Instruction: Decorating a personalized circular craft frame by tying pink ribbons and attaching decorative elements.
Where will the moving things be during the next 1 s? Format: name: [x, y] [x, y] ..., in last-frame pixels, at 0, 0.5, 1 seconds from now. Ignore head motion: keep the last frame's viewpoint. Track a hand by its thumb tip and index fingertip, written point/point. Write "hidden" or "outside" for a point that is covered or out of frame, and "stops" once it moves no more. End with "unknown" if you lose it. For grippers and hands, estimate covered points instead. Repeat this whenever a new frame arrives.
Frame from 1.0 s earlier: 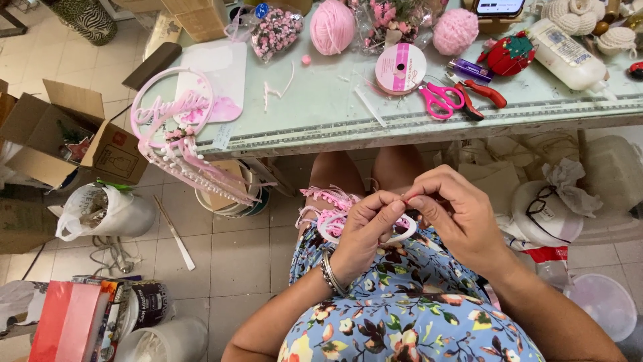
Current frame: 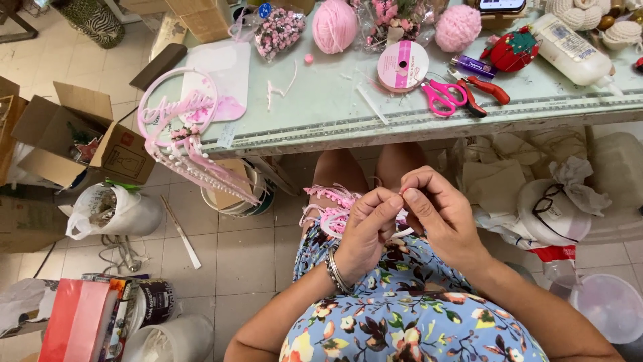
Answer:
pink decorated hoop frame with ribbons: [342, 217] [339, 213] [411, 217]
thin dark pink ribbon: [400, 194] [400, 186] [408, 109]
left hand: [397, 197]/[400, 206] [396, 192]/[400, 200] [394, 164]/[408, 149]
right hand: [412, 188]/[402, 195] [404, 182]/[405, 183] [425, 13]/[431, 37]

